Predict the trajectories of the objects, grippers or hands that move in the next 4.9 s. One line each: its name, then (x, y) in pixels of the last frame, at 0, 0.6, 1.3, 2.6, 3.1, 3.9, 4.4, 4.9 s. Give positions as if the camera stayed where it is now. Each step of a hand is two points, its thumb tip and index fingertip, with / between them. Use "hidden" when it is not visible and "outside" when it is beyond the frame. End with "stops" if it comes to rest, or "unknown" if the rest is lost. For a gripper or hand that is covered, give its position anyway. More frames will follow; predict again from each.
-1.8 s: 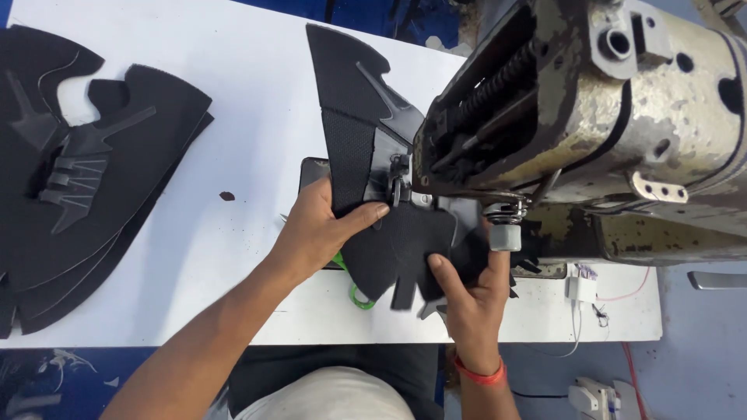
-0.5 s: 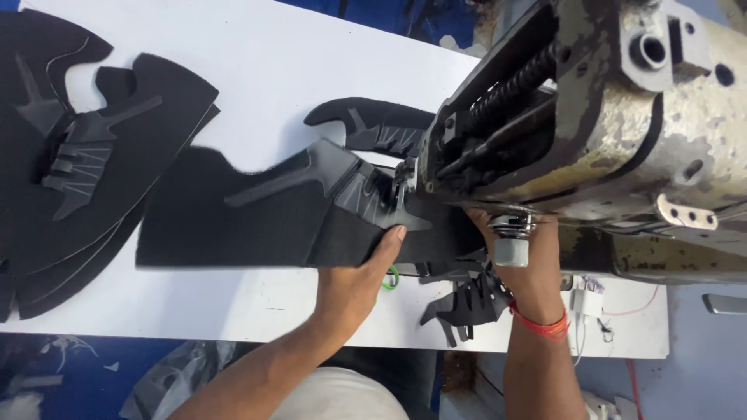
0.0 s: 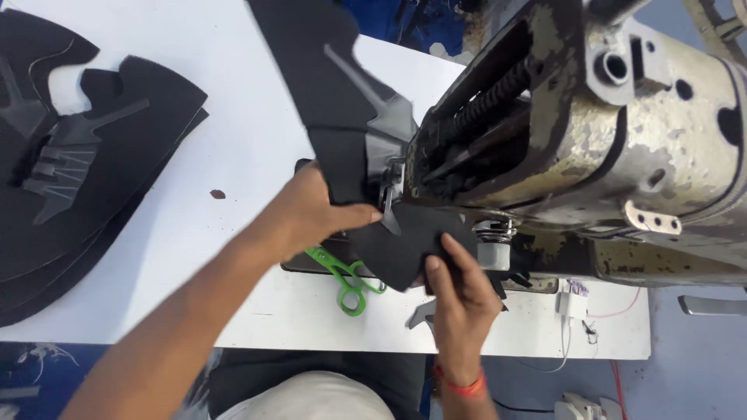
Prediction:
black shoe upper with grey overlays: (368, 175) (389, 194) (386, 193) (364, 142) (337, 141) (319, 247) (338, 270) (336, 266)
left hand: (375, 210)/(366, 177) (383, 217)/(390, 153) (393, 220)/(397, 160) (358, 199)/(372, 135) (327, 163)/(316, 140) (340, 260)/(310, 293) (286, 271)/(286, 247) (288, 266)/(247, 245)
right hand: (434, 262)/(439, 254) (451, 265)/(454, 231) (435, 263)/(455, 228) (452, 221)/(457, 205) (403, 110)/(402, 79) (357, 295)/(370, 253) (369, 292)/(377, 253) (362, 295)/(378, 240)

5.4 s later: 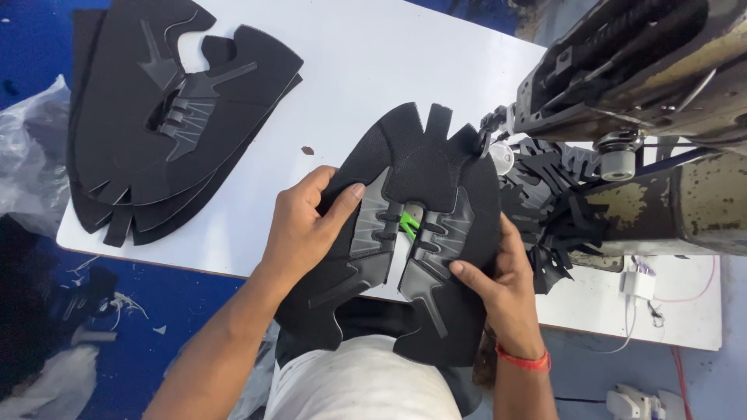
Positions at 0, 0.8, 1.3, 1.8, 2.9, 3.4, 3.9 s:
black shoe upper with grey overlays: (399, 228) (398, 228) (397, 232) hidden (412, 115) stops
black shoe upper with grey overlays: (175, 107) (175, 107) (175, 107) (175, 107) (171, 97) (149, 101) (493, 321)
grey pronged overlay piece: hidden hidden hidden (518, 214) (522, 222) (526, 285) hidden
right hand: (451, 265)/(481, 208) (444, 295)/(464, 248) (442, 300)/(456, 260) (441, 311)/(439, 287) (557, 242)/(572, 235) (561, 288)/(565, 271) unknown

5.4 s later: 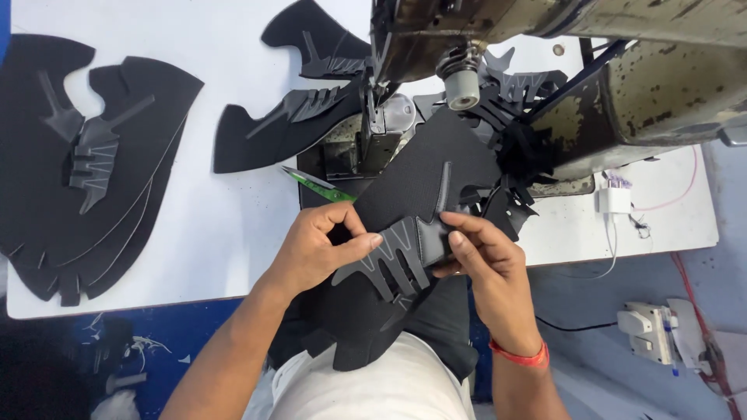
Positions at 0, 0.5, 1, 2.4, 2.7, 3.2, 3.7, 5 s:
black shoe upper with grey overlays: (409, 228) (405, 234) (405, 235) (400, 234) (404, 231) (381, 215) (331, 168) (327, 143)
grey pronged overlay piece: (388, 259) (388, 263) (386, 263) (381, 268) (379, 270) (361, 256) (326, 198) (338, 138)
left hand: (376, 243)/(360, 249) (378, 249)/(359, 254) (378, 249)/(358, 256) (385, 247)/(364, 178) (395, 250)/(392, 217) (379, 224)/(378, 216) (346, 171)/(334, 175) (351, 151)/(323, 69)
right hand: (457, 236)/(445, 217) (455, 238)/(442, 221) (455, 239)/(442, 220) (419, 265)/(415, 246) (418, 267)/(417, 247) (408, 257)/(405, 237) (374, 216)/(376, 196) (390, 152)/(385, 133)

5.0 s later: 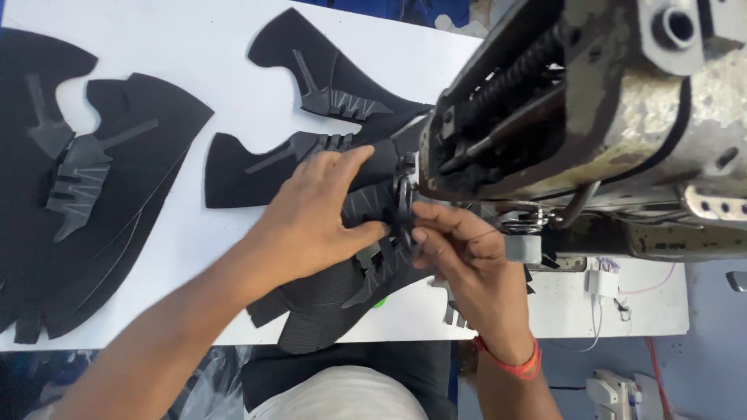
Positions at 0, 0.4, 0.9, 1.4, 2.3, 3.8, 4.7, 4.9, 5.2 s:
black shoe upper with grey overlays: (368, 239) (365, 236) (366, 235) (366, 236) (372, 228) (376, 195) (383, 197) (367, 192) (367, 193)
grey pronged overlay piece: (371, 216) (372, 224) (372, 223) (373, 227) (373, 217) (385, 183) (395, 230) (393, 227) (389, 227)
left hand: (382, 228)/(364, 138) (381, 214)/(361, 155) (378, 215)/(363, 156) (392, 220)/(362, 159) (395, 231)/(364, 157) (394, 208)/(372, 116) (385, 235)/(386, 231) (382, 230)/(387, 231) (379, 230)/(387, 223)
right hand: (423, 235)/(419, 211) (417, 220)/(410, 197) (408, 237)/(401, 218) (408, 236)/(401, 224) (416, 238)/(421, 210) (428, 202)/(437, 185) (491, 242)/(517, 226) (463, 237)/(448, 206) (446, 237)/(412, 202)

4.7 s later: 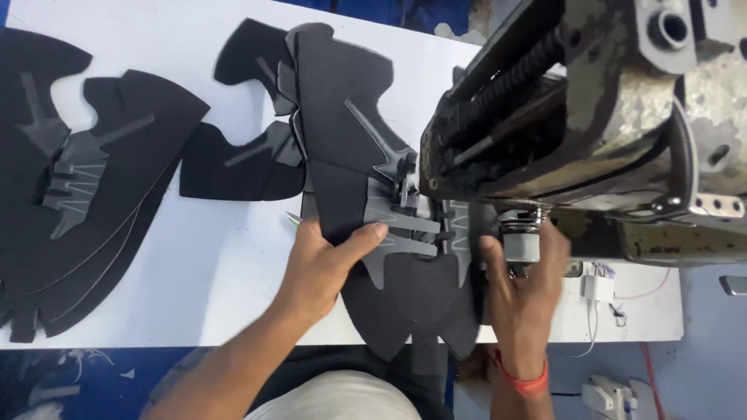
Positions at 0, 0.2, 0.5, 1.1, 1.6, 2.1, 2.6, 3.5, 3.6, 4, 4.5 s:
black shoe upper with grey overlays: (263, 134) (263, 134) (263, 134) (263, 134) (263, 134) (251, 133) (267, 158) hidden hidden hidden hidden
black shoe upper with grey overlays: (379, 198) (364, 193) (364, 194) (360, 194) (354, 185) (370, 187) (370, 187) (400, 213) (412, 217) (382, 237) (375, 228)
grey pronged overlay piece: (391, 231) (390, 228) (386, 228) (388, 225) (383, 210) (395, 220) (395, 220) (404, 221) (402, 222) (418, 219) (408, 212)
green scissors: (294, 219) (294, 219) (294, 219) (294, 219) (294, 219) (338, 255) (364, 312) (340, 304) stops
left hand: (381, 236)/(382, 231) (379, 231)/(383, 232) (375, 230)/(383, 223) (382, 225)/(391, 220) (377, 220)/(381, 223) (306, 191)/(279, 152) (301, 204)/(305, 202) (356, 111)/(392, 79) (389, 143)/(404, 93) (406, 231)/(377, 183) (381, 203)/(368, 145)
right hand: (486, 242)/(512, 227) (459, 237)/(443, 206) (441, 237)/(408, 202) (438, 228)/(409, 198) (422, 260)/(397, 233) (375, 300)/(371, 275) (351, 347)/(367, 316) (535, 276)/(495, 255) (552, 260)/(529, 228) (474, 231)/(441, 211) (468, 216)/(416, 195)

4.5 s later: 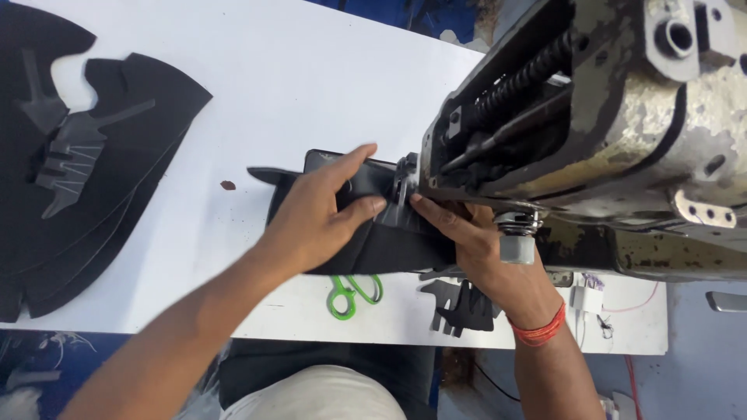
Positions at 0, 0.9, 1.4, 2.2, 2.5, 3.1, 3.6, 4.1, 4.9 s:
black shoe upper with grey overlays: (373, 228) (396, 206) (392, 219) (381, 213) (376, 212) (373, 216) stops
grey pronged overlay piece: (406, 212) (400, 227) (400, 220) (394, 231) (392, 232) (388, 231) stops
left hand: (381, 202)/(370, 145) (443, 148)/(470, 133) (461, 137)/(471, 111) (393, 218)/(397, 164) (395, 220)/(396, 163) (387, 200)/(397, 164) (386, 202)/(397, 166) (390, 207)/(397, 165) (403, 216)/(394, 166)
right hand: (466, 219)/(415, 196) (444, 248)/(424, 214) (456, 240)/(444, 209) (426, 223)/(423, 200) (419, 230)/(417, 216) (417, 222)/(417, 213) (418, 223)/(416, 213) (420, 224)/(414, 214) (436, 241)/(415, 226)

